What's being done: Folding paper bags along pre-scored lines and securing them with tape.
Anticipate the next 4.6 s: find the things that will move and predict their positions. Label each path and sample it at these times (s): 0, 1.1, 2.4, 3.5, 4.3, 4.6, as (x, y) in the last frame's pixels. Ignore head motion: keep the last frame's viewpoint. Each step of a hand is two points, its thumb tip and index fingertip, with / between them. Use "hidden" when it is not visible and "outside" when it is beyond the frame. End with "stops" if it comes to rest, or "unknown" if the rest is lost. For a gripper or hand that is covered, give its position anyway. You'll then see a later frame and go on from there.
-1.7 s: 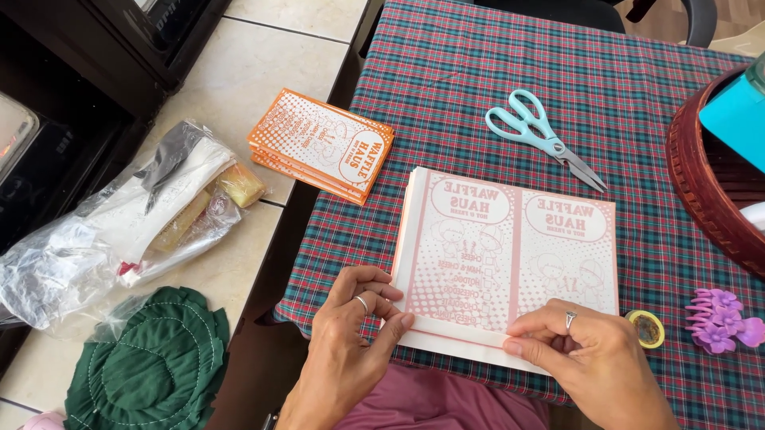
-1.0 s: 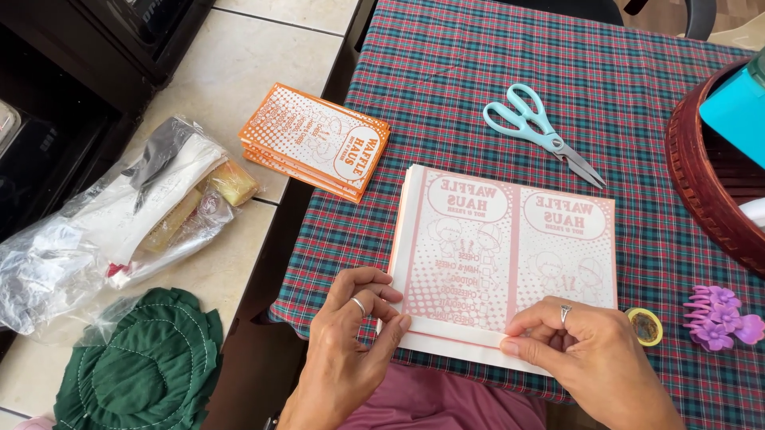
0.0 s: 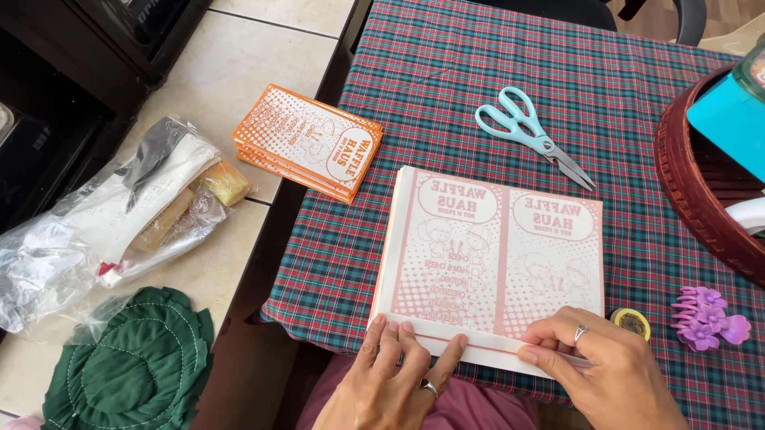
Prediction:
small round yellow cap: (630, 324) (630, 324) (654, 331) (598, 367) (623, 377) (539, 361)
left hand: (415, 368)/(462, 338) (447, 360)/(512, 338) (451, 363)/(512, 343) (455, 367)/(504, 340) (453, 369)/(503, 341) (444, 367)/(490, 344)
right hand: (522, 351)/(528, 348) (544, 353)/(551, 349) (630, 336)/(644, 328) (577, 372)/(589, 350) (603, 383)/(612, 352) (524, 365)/(534, 344)

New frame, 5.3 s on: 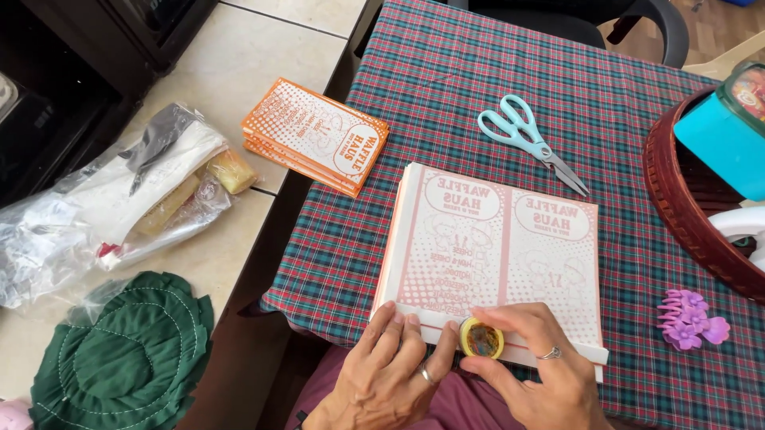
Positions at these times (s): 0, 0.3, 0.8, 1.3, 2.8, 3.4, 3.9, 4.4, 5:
small round yellow cap: (482, 339) (458, 330) (451, 325) (384, 299) (359, 278) (482, 333) (629, 331) (635, 357) (626, 356)
left hand: (429, 363)/(452, 328) (434, 356)/(459, 336) (479, 361)/(458, 324) (400, 316)/(384, 301) (374, 299)/(371, 285) (480, 369)/(454, 324) (479, 361)/(451, 321) (463, 338)/(449, 322) (456, 330)/(432, 352)
right hand: (464, 361)/(487, 315) (452, 341)/(466, 306) (488, 356)/(491, 335) (489, 349)/(492, 343) (483, 341)/(484, 340) (477, 360)/(487, 326) (595, 337)/(617, 325) (623, 347)/(635, 338) (505, 344)/(509, 326)

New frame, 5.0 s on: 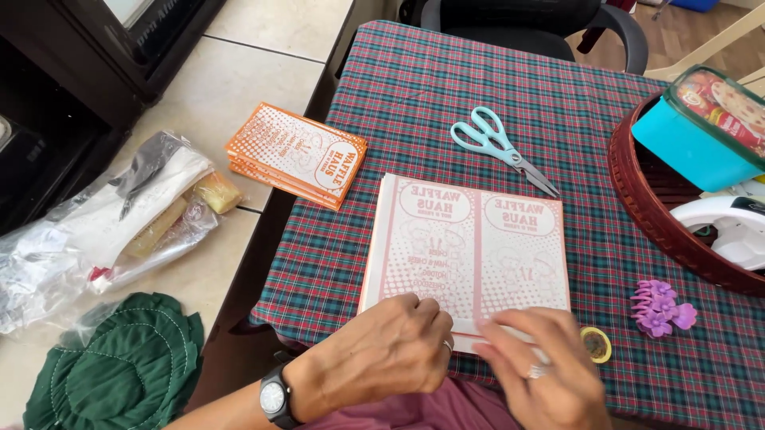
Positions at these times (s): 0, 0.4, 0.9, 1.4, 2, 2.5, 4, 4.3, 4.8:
Waffle Haus printed paper bag sheet: (473, 259) (470, 260) (461, 253) (466, 235) stops
left hand: (435, 331)/(414, 354) (436, 334)/(427, 326) (442, 351)/(449, 334) (499, 340)/(482, 354) (519, 322)/(505, 325) (519, 317)/(497, 316) (512, 321)/(495, 311) (456, 312)/(433, 313) (404, 305)/(387, 307)
right hand: (480, 341)/(482, 323) (476, 324)/(471, 321) (534, 302)/(526, 293) (541, 345)/(543, 335) (534, 336)/(537, 337) (547, 330)/(545, 332) (543, 355)/(530, 341) (494, 375)/(499, 331) (485, 371)/(493, 327)

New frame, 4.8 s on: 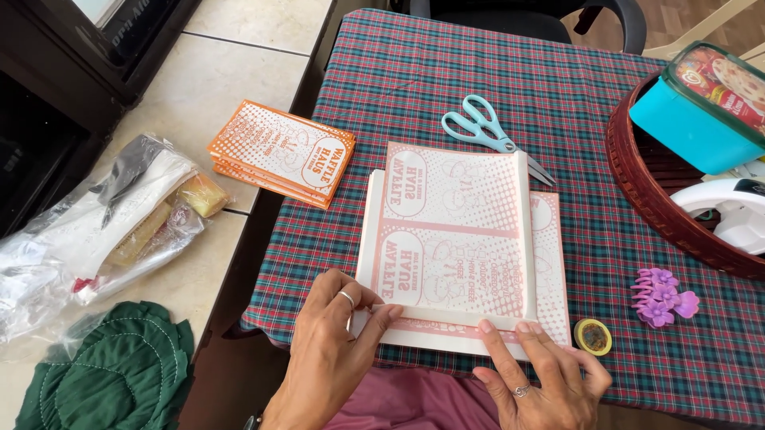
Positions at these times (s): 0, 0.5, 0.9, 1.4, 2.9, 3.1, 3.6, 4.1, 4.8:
left hand: (393, 306)/(375, 309) (391, 305)/(374, 311) (383, 304)/(369, 301) (405, 344)/(418, 315) (511, 351)/(514, 345) (462, 351)/(477, 322) (389, 324)/(398, 294) (390, 335)/(392, 306) (450, 354)/(463, 310)
right hand: (479, 371)/(486, 325) (480, 361)/(485, 325) (485, 351)/(488, 324) (486, 355)/(485, 326) (496, 364)/(492, 366) (506, 371)/(486, 336) (499, 358)/(485, 332) (524, 365)/(524, 342) (547, 364)/(538, 326)

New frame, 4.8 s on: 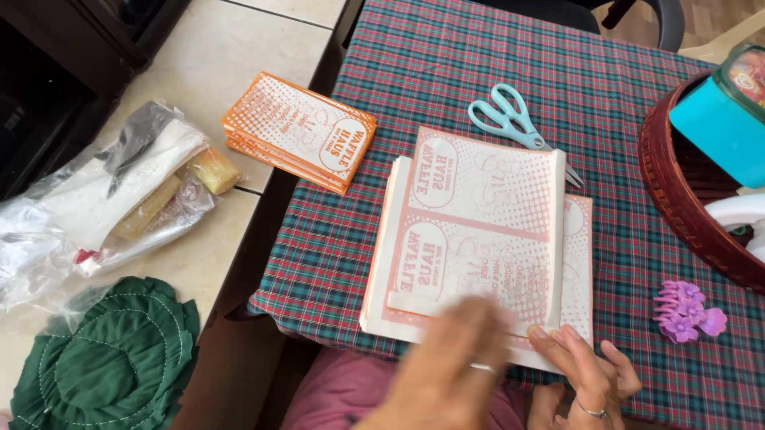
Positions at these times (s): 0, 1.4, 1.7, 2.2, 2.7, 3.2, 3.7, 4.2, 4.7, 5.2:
Waffle Haus printed paper bag sheet: (483, 226) (491, 229) (491, 233) (485, 244) (495, 359) (464, 404) (510, 420) (497, 422) (494, 428) outside
small round yellow cap: hidden (644, 361) (573, 342) (632, 346) stops
left hand: (468, 354)/(484, 310) (503, 362)/(478, 316) (502, 366)/(476, 319) (537, 398)/(550, 366) (565, 426)/outside (569, 420)/(583, 384) (531, 384)/(542, 377) (505, 377)/(496, 377) (500, 390)/(499, 375) (504, 393)/(499, 392)
right hand: (566, 371)/(562, 332) (615, 357)/(629, 348) (543, 355)/(554, 344) (614, 352)/(629, 330) (611, 373)/(580, 375) (537, 415)/(532, 396) outside/(561, 422) outside outside outside

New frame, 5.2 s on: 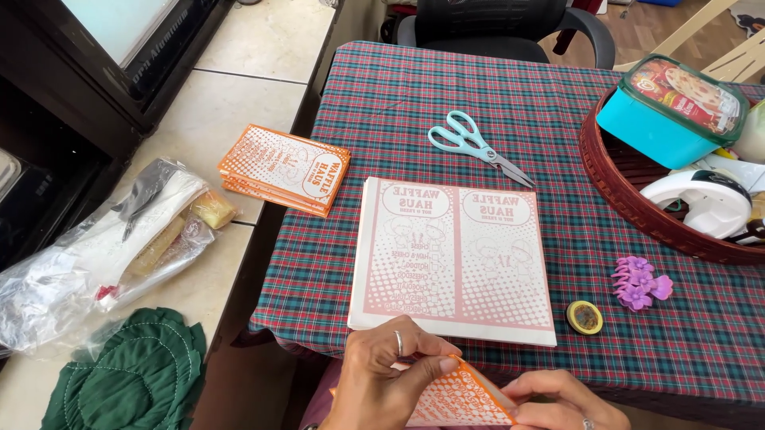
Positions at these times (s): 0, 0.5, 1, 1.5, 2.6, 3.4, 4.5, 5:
Waffle Haus printed paper bag sheet: (458, 397) (482, 392) (455, 249) (451, 246) (451, 246) (454, 245) stops
small round yellow cap: (583, 317) (583, 317) (583, 317) (583, 317) (583, 317) (583, 317) (514, 295) (497, 297)
left hand: (455, 358)/(451, 358) (477, 358)/(482, 355) (420, 311)/(433, 298) (412, 311)/(420, 304) (415, 294)/(429, 275) (425, 305)/(433, 276) (427, 305)/(432, 276) (427, 305)/(454, 293)
right hand: (517, 429)/(508, 419) (540, 404)/(553, 360) (497, 313)/(500, 316) (491, 323)/(477, 315) (489, 319)/(476, 313) (503, 318)/(489, 306) (512, 310)/(513, 286) (498, 314)/(498, 289)

